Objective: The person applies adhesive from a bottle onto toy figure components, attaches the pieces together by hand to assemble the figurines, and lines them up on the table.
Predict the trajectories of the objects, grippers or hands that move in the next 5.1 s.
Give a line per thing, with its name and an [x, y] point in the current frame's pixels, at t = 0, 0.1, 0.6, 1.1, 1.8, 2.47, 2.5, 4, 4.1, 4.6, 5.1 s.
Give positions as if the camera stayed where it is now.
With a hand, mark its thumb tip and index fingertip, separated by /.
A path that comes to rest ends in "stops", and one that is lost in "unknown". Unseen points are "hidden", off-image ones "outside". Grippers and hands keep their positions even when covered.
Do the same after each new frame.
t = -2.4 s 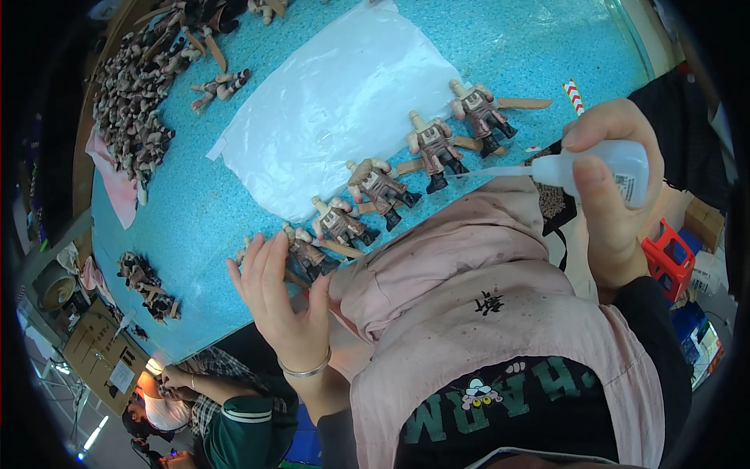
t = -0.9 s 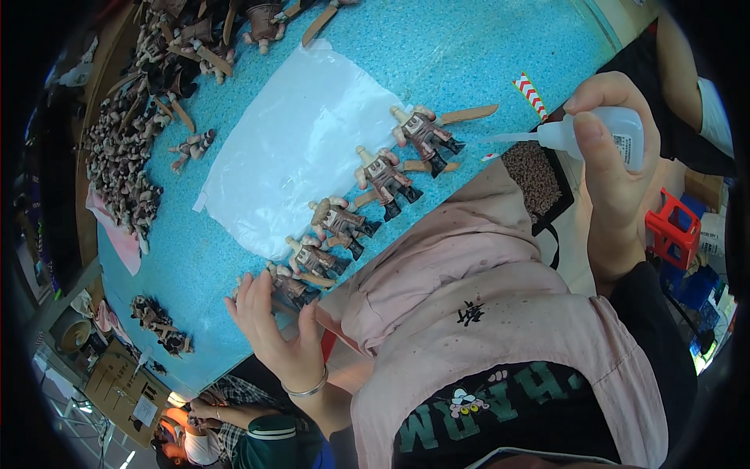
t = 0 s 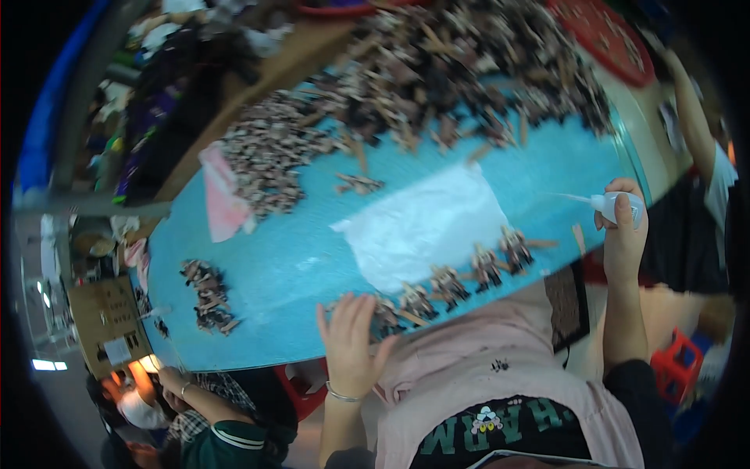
clear plastic glue bottle: [618, 208] [597, 160] [314, 16] hidden hidden hidden hidden hidden hidden hidden hidden
brown toy figure with sword: hidden hidden [343, 312] [336, 312] [344, 331] [376, 353] [375, 354] [380, 353] [377, 357] [382, 369] [384, 368]
small beige toy figure piece: [360, 184] [360, 184] [360, 184] [356, 181] [447, 227] [412, 350] [408, 353] [395, 362] [389, 364] [382, 381] [383, 369]
left hand: [390, 336]/[368, 298] [394, 338]/[368, 302] [339, 327]/[334, 307] [352, 326]/[329, 294] [351, 350]/[331, 316] [391, 375]/[370, 339] [391, 375]/[370, 339] [384, 361]/[378, 345] [380, 365]/[373, 348] [366, 385]/[361, 368] [394, 382]/[369, 353]
right hand: [615, 194]/[604, 189] [586, 151]/[583, 142] [302, 2]/outside [371, 177]/[359, 165] [447, 227]/[439, 221] [419, 344]/[398, 334] [417, 349]/[396, 339] [403, 367]/[391, 356] [402, 373]/[387, 360] [399, 370]/[403, 382] [399, 379]/[402, 370]

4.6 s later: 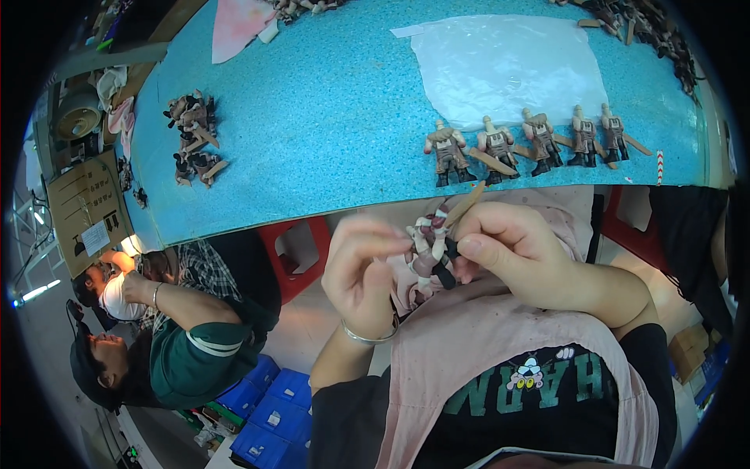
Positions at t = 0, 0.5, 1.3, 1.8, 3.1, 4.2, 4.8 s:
brown toy figure with sword: [442, 232] [448, 230] [441, 236] [245, 147] [189, 161] hidden hidden
brown toy figure with sword: [446, 151] [446, 151] [446, 151] [446, 151] [424, 167] [432, 207] [445, 213]
small beige toy figure piece: [424, 256] [431, 236] [451, 253] [269, 156] hidden hidden hidden
small beige toy figure piece: hidden hidden hidden hidden [537, 21] [549, 117] [455, 230]
left hand: [401, 258]/[395, 231] [447, 259]/[420, 207] [462, 287]/[453, 230] [291, 155]/[266, 135] [425, 193]/[423, 136] [424, 238]/[419, 178] [443, 250]/[442, 187]
right hand: [460, 240]/[455, 262] [452, 257]/[457, 243] [461, 255]/[443, 210] [435, 14]/outside outside/[531, 5] [557, 128]/[533, 106] [464, 252]/[456, 222]

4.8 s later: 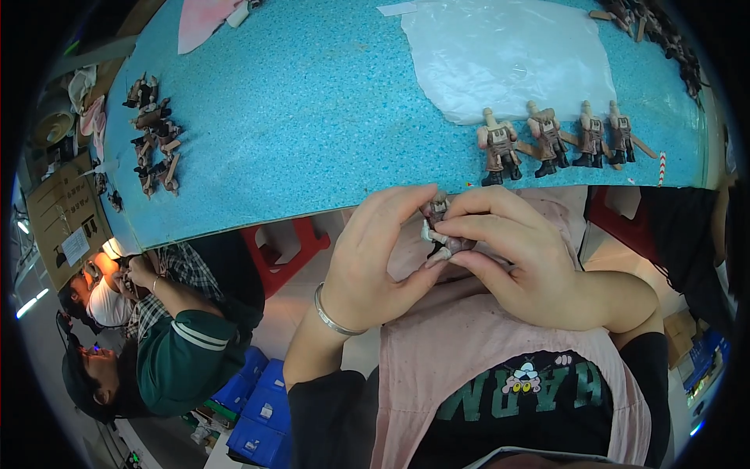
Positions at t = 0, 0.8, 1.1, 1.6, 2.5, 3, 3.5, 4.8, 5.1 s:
brown toy figure with sword: [437, 219] [441, 218] [443, 218] [432, 223] [452, 254] [453, 251] [455, 257] [174, 138] [160, 136]
small beige toy figure piece: [449, 239] [453, 237] [451, 239] [441, 237] [436, 262] [460, 262] [460, 264] [187, 147] hidden
left hand: [434, 256]/[435, 191] [432, 256]/[435, 198] [429, 239]/[434, 203] [421, 233]/[420, 205] [446, 275]/[451, 247] [448, 299]/[451, 227] [456, 309]/[458, 234] [205, 137]/[181, 126] [308, 142]/[284, 106]
right hand: [459, 262]/[450, 231] [460, 254]/[451, 226] [460, 253]/[450, 225] [455, 254]/[448, 226] [460, 272]/[469, 269] [459, 276]/[464, 228] [462, 268]/[444, 225] outside outside

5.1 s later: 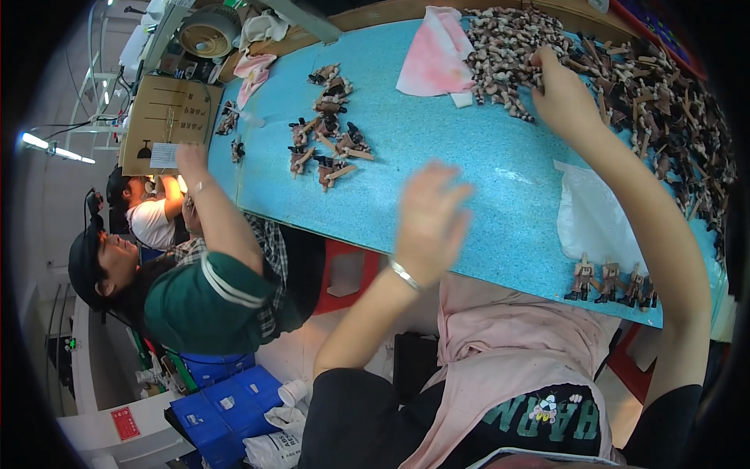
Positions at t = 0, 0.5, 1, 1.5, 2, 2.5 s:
brown toy figure with sword: [582, 278] [575, 277] [558, 269] [558, 268] [557, 267] [537, 297]
small beige toy figure piece: [536, 77] [647, 183] [629, 220] [626, 217] [625, 215] [591, 293]
left hand: [465, 217]/[468, 186] [551, 300]/[582, 267] [534, 289]/[558, 253] unknown
right hand: [539, 88]/[539, 64] [647, 185]/[646, 157] [622, 221]/[621, 202] [617, 214]/[620, 204] [616, 214]/[618, 202] [601, 301]/[585, 284]

